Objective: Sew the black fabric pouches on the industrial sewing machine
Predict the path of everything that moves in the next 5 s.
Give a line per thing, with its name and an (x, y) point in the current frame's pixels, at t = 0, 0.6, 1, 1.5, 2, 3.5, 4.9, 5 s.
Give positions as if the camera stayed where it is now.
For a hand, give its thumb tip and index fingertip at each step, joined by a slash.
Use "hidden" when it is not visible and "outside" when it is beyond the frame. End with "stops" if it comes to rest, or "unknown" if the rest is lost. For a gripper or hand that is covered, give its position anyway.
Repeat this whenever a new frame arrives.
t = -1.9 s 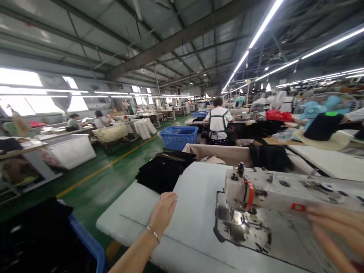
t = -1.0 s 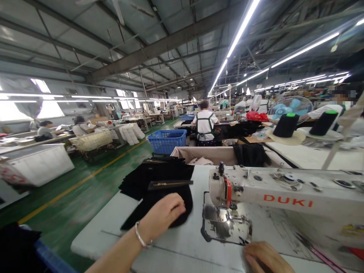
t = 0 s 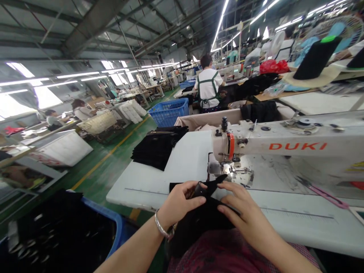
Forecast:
black fabric zipper pouch: (200, 212) (204, 227) (208, 221) (206, 216) (205, 214) (196, 208) (199, 176) (199, 175)
left hand: (205, 201)/(205, 189) (199, 214)/(198, 205) (196, 213)/(201, 209) (198, 214)/(202, 210) (200, 216)/(203, 213) (195, 187)/(198, 185) (218, 174)/(225, 172) (218, 174)/(225, 171)
right hand: (223, 207)/(222, 208) (227, 222)/(222, 219) (229, 222)/(231, 221) (221, 222)/(215, 217) (214, 222)/(214, 220) (212, 212)/(211, 214) (231, 186)/(223, 185) (231, 187)/(223, 185)

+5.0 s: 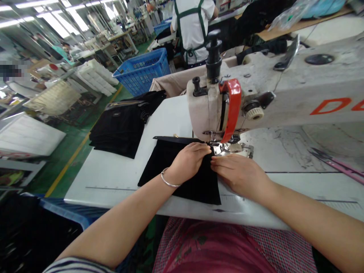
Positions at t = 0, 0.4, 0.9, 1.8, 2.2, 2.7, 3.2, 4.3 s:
black fabric zipper pouch: (175, 166) (175, 166) (181, 167) (180, 166) (181, 166) (180, 160) (181, 160) (181, 153)
left hand: (204, 156)/(214, 152) (204, 156)/(214, 152) (213, 206)/(221, 185) (204, 195)/(216, 191) (214, 197)/(223, 188) (209, 184)/(219, 176) (211, 197)/(221, 192) (213, 184)/(219, 183)
right hand: (221, 172)/(211, 170) (220, 173)/(210, 171) (230, 156)/(228, 151) (228, 208)/(219, 206) (227, 209)/(220, 207) (228, 199)/(224, 196) (227, 201)/(223, 202) (226, 197)/(218, 193)

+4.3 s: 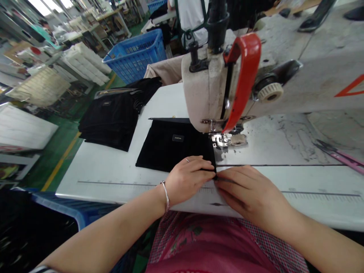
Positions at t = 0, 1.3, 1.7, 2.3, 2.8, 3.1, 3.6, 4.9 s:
black fabric zipper pouch: (177, 146) (177, 144) (176, 134) (172, 124) (172, 124) (163, 153) (173, 185) (195, 187)
left hand: (211, 178)/(217, 176) (208, 179)/(215, 176) (206, 163)/(213, 161) (206, 141)/(209, 142) (202, 140)/(208, 139) (200, 149)/(208, 144) (198, 155)/(211, 144) (189, 158)/(181, 147)
right hand: (224, 191)/(216, 187) (223, 188)/(216, 181) (220, 178)/(214, 168) (218, 164)/(212, 150) (218, 161)/(213, 154) (220, 161)/(215, 156) (230, 151)/(228, 147) (220, 170)/(217, 162)

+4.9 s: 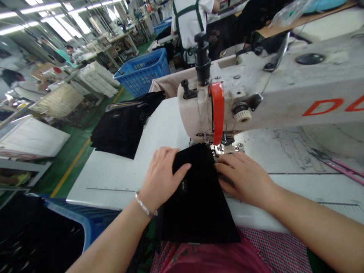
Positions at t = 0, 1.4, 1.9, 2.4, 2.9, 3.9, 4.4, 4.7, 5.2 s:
black fabric zipper pouch: (195, 194) (185, 194) (185, 192) (186, 194) (185, 187) (184, 149) (183, 132) (182, 124) (182, 124)
left hand: (189, 166)/(182, 155) (204, 247)/(213, 242) (202, 248)/(212, 245) (203, 250)/(212, 247) (211, 211)/(218, 189) (207, 186)/(213, 183) (204, 158)/(210, 158) (203, 147)/(208, 150) (198, 147)/(205, 145)
right hand: (218, 177)/(216, 170) (213, 249)/(215, 252) (213, 249)/(215, 263) (226, 255)/(220, 250) (230, 258)/(216, 250) (223, 196)/(211, 186) (219, 173)/(211, 163) (219, 169)/(211, 162) (229, 159)/(227, 155)

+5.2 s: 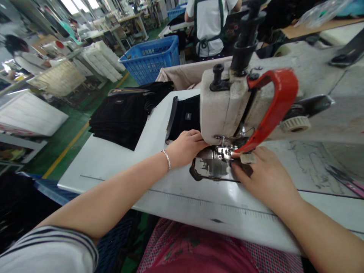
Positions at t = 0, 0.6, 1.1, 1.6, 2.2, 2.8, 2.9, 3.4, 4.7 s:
black fabric zipper pouch: (191, 121) (196, 209) (186, 186) (184, 180) (184, 148) (187, 135) (187, 137) (185, 144) (175, 138)
left hand: (204, 148)/(212, 147) (208, 177)/(221, 167) (211, 186)/(220, 174) (222, 219)/(227, 199) (212, 178)/(218, 171) (208, 164)/(213, 164) (210, 166)/(215, 166) (216, 166)/(217, 167) (211, 154)/(213, 155)
right hand: (237, 166)/(236, 161) (231, 177)/(220, 171) (241, 196)/(235, 207) (238, 191)/(230, 198) (231, 177)/(217, 169) (237, 160)/(241, 163) (235, 160)/(245, 167) (228, 172)/(222, 168) (228, 164)/(220, 161)

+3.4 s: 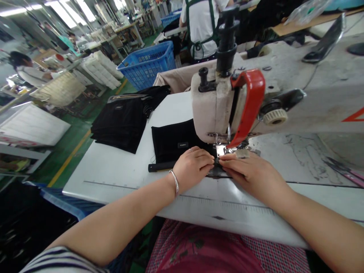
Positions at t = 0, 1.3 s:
black fabric zipper pouch: (183, 145) (173, 139)
left hand: (215, 164)/(216, 165) (210, 153)/(212, 154)
right hand: (227, 170)/(221, 166) (227, 162)/(218, 159)

